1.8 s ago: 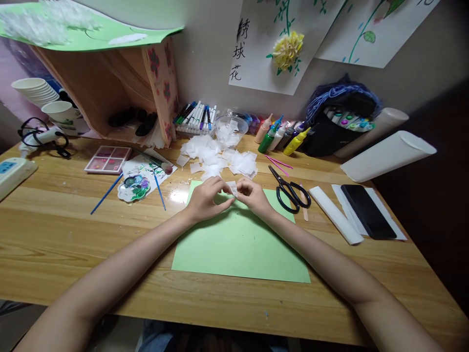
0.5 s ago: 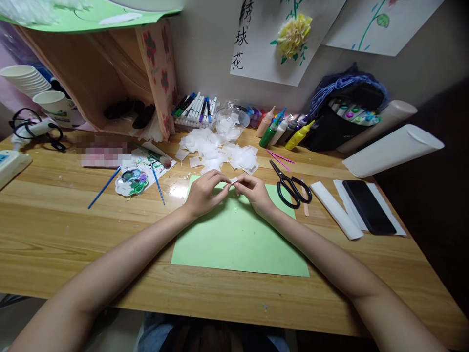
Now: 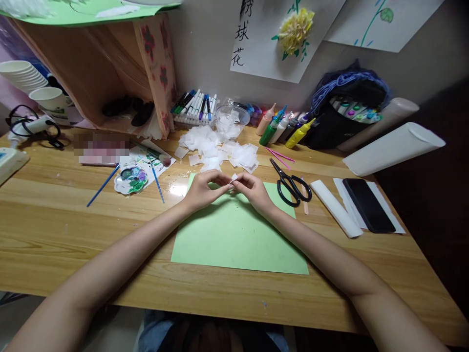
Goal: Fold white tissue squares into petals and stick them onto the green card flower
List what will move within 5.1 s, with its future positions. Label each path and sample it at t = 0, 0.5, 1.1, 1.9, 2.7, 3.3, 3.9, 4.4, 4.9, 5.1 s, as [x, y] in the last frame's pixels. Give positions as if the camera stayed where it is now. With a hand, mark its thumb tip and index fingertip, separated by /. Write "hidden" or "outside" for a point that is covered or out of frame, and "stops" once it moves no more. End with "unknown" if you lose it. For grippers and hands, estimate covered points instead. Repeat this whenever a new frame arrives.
left hand: [234, 188]/[233, 182] [225, 176]/[223, 170] [228, 184]/[227, 184] [227, 185]/[225, 187] [221, 177]/[220, 181] [205, 165]/[205, 169] [214, 175]/[209, 164] [233, 188]/[234, 178] [227, 179]/[228, 181] [225, 178]/[227, 180]
right hand: [232, 182]/[233, 184] [229, 183]/[233, 190] [232, 179]/[237, 193] [230, 185]/[231, 192] [230, 184]/[231, 189] [231, 183]/[232, 189] [230, 185]/[235, 192] [233, 181]/[232, 187] [230, 185]/[229, 179] [229, 184]/[232, 187]

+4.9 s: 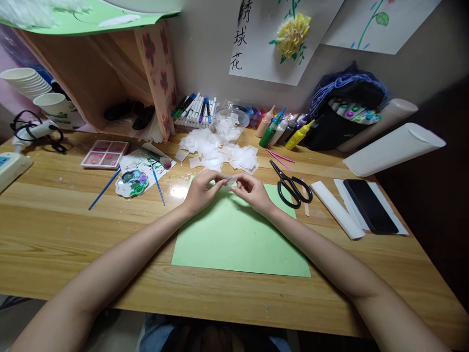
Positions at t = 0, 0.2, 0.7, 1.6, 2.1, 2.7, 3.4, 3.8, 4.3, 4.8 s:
left hand: [227, 181]/[228, 183] [226, 180]/[228, 182] [227, 180]/[228, 183] [226, 178]/[226, 179] [223, 179]/[221, 183] [230, 186]/[225, 188] [226, 187]/[222, 191] stops
right hand: [230, 187]/[229, 181] [230, 187]/[232, 190] [230, 187]/[234, 191] [233, 182]/[233, 184] [230, 183]/[231, 189] [232, 182]/[232, 192] [229, 189]/[226, 190] [229, 189]/[226, 189] [231, 184]/[230, 192] [229, 188]/[226, 190]

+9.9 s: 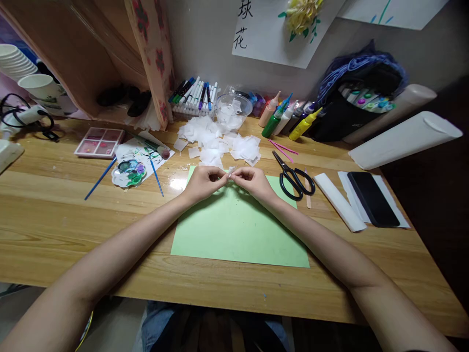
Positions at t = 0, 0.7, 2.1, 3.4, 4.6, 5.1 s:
white tissue square: [230, 172] [231, 172] [232, 172] [234, 161] hidden hidden
left hand: [231, 176]/[229, 182] [229, 177]/[228, 181] [229, 174]/[228, 176] [203, 157]/[207, 157] [170, 145]/[171, 132] [103, 71]/[121, 82]
right hand: [229, 176]/[231, 180] [229, 177]/[232, 180] [230, 176]/[234, 179] [237, 163]/[241, 168] [191, 68]/[192, 81] outside

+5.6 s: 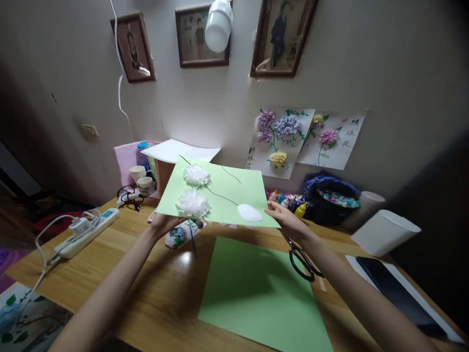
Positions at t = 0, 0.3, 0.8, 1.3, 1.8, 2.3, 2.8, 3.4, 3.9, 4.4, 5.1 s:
green card with tissue flowers: [216, 193] [262, 230] [248, 246] [243, 257] [273, 271] [335, 277] [282, 262] [250, 249] [245, 247] stops
pile of white tissue squares: [236, 214] [236, 214] [236, 214] [236, 214] [236, 214] [234, 210] [225, 205] [227, 207] [222, 205] stops
left hand: [180, 200]/[190, 200] [177, 222]/[179, 219] [166, 225]/[165, 223] [184, 227]/[190, 227] [212, 231]/[215, 231] [255, 220]/[246, 209] [217, 198]/[220, 197] [218, 211]/[225, 197] [277, 305]/[278, 275] [280, 316]/[281, 275] [274, 297]/[268, 259]
right hand: [262, 210]/[261, 206] [302, 258]/[298, 248] [288, 270]/[287, 260] [284, 280]/[283, 271] [329, 296]/[318, 283] [407, 330]/[406, 314] [332, 292]/[319, 276] [286, 267]/[287, 268] [297, 258]/[290, 249] [293, 286]/[277, 275] [283, 304]/[269, 282]

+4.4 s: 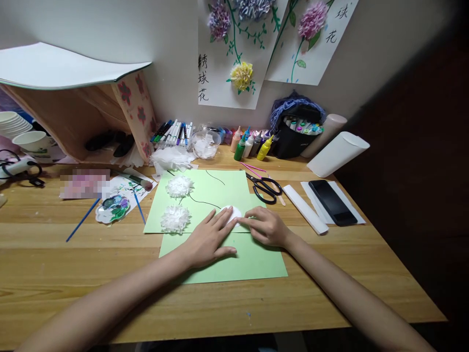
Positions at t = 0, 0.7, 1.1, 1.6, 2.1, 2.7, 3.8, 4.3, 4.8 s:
peach craft knife: [281, 198] [281, 198] [281, 198] [281, 198] [278, 194] [267, 184] [264, 169] [207, 158] [233, 186]
black scissors: [265, 188] [265, 188] [265, 188] [265, 188] [265, 188] [261, 190] [261, 173] stops
left hand: [238, 256]/[241, 219] [234, 240]/[228, 207] [233, 238]/[228, 207] [234, 245]/[236, 213] [231, 242]/[234, 212] [230, 239]/[234, 211] [229, 242]/[232, 212] [224, 236]/[232, 225] [222, 234]/[231, 230]
right hand: [252, 225]/[236, 220] [242, 242]/[230, 226] [240, 239]/[228, 217] [240, 227]/[232, 205] [273, 181]/[275, 180] [267, 185]/[272, 187] [266, 170]/[271, 162] [206, 157]/[204, 159] [236, 193]/[233, 178]

